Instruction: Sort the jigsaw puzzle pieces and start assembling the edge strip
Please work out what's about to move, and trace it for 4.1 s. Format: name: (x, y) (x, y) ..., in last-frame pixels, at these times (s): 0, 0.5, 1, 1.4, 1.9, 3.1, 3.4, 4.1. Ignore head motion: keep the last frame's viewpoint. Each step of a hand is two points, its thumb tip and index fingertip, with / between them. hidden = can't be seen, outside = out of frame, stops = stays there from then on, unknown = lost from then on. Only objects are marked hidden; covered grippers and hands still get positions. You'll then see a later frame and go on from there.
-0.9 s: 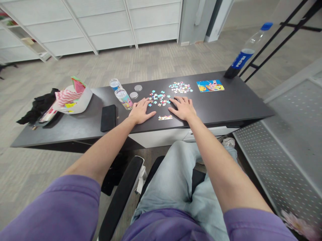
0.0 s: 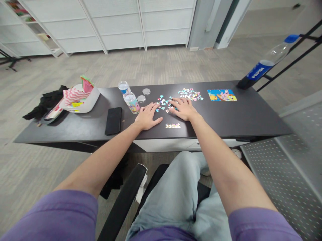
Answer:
right hand: (169, 108)/(168, 102) (169, 109)/(167, 104) (175, 106)/(172, 103) (176, 105)/(173, 103) (180, 99)/(176, 100) (174, 102)/(176, 101) (174, 105)/(174, 104) (175, 106)/(176, 106)

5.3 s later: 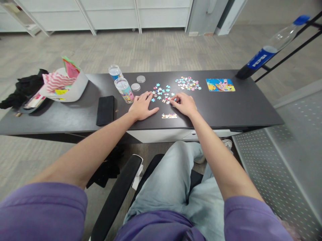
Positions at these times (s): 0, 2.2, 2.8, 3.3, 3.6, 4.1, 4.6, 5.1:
pale multicolored jigsaw edge piece: hidden (160, 86) (178, 116) (175, 115) (177, 115) stops
right hand: (171, 101)/(171, 101) (159, 88)/(158, 86) (177, 115)/(178, 114) (174, 116)/(176, 114) (176, 116)/(177, 115) (176, 115)/(178, 115) (180, 113)/(178, 114) (181, 114)/(178, 112)

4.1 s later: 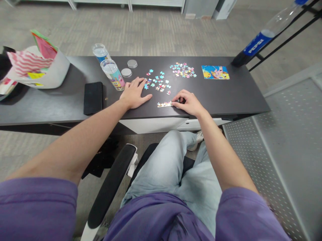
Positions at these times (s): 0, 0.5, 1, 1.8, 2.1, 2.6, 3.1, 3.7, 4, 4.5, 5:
pink jigsaw edge piece: (169, 92) (169, 92) (169, 92) (169, 92) (169, 92) (169, 92) (169, 93) (169, 95) (173, 98) (175, 104) (175, 103)
right hand: (171, 104)/(172, 103) (174, 102)/(173, 102) (176, 102)/(173, 100) (174, 103)/(174, 103) (172, 105)/(175, 105) (170, 105)/(172, 105) (168, 93)/(170, 91) (169, 96)/(171, 94) (170, 96)/(174, 96) (171, 104)/(175, 104) (171, 102)/(176, 100)

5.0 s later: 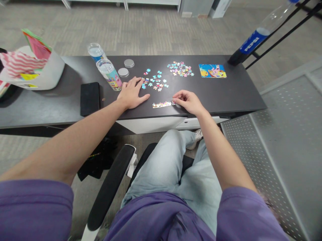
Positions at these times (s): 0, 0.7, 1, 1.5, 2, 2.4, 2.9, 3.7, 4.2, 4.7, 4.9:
left hand: (148, 95)/(144, 79) (148, 95)/(145, 79) (149, 95)/(145, 79) (149, 95)/(146, 79) (149, 95)/(145, 79) (149, 95)/(144, 80) (148, 95)/(144, 79) (149, 94)/(143, 78) (165, 87)/(161, 67) (151, 74)/(155, 71) (153, 74)/(158, 77)
right hand: (169, 101)/(174, 99) (170, 101)/(172, 101) (169, 101)/(172, 101) (170, 102)/(172, 102) (169, 103)/(172, 103) (170, 103)/(173, 104) (174, 96)/(175, 99) (176, 90)/(177, 93) (173, 89)/(178, 94) (172, 90)/(176, 92) (172, 75)/(177, 79)

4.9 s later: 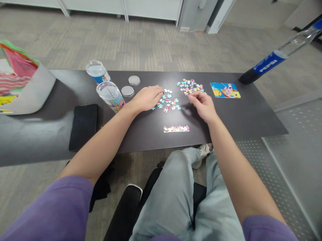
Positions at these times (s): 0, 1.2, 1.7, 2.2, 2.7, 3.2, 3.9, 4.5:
light blue jigsaw edge piece: hidden (151, 96) (155, 95) (165, 115) (173, 139) (173, 139) (156, 127) (155, 127)
left hand: (161, 93)/(166, 95) (148, 96)/(149, 95) (150, 97)/(154, 95) (167, 116)/(168, 111) (171, 106)/(171, 105) (171, 98)/(168, 98) (164, 92)/(165, 93) (165, 91)/(167, 93)
right hand: (185, 97)/(189, 100) (182, 92)/(187, 94) (181, 92)/(187, 94) (183, 91)/(187, 91) (188, 87)/(189, 90) (173, 142)/(172, 139) (152, 130)/(154, 126) (157, 127)/(155, 126)

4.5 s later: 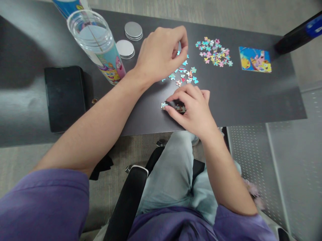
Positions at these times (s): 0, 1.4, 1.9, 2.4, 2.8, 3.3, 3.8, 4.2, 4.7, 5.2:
light blue jigsaw edge piece: (164, 105) (162, 106) (160, 107) (165, 110) (171, 110) (170, 109) stops
left hand: (181, 51)/(184, 55) (189, 44)/(184, 53) (189, 43)/(184, 52) (190, 46)/(184, 55) (188, 50)/(185, 55) (183, 57)/(184, 60) (187, 56)/(186, 61) (186, 57)/(186, 61) (183, 58)/(182, 60) (186, 55)/(177, 60)
right hand: (167, 105)/(164, 103) (163, 107)/(163, 103) (164, 106)/(159, 105) (170, 110)/(168, 113) (177, 106)/(170, 110) (173, 111)/(169, 105) (172, 108)/(166, 109) (172, 108)/(167, 107) (214, 94)/(207, 90) (197, 108)/(198, 104)

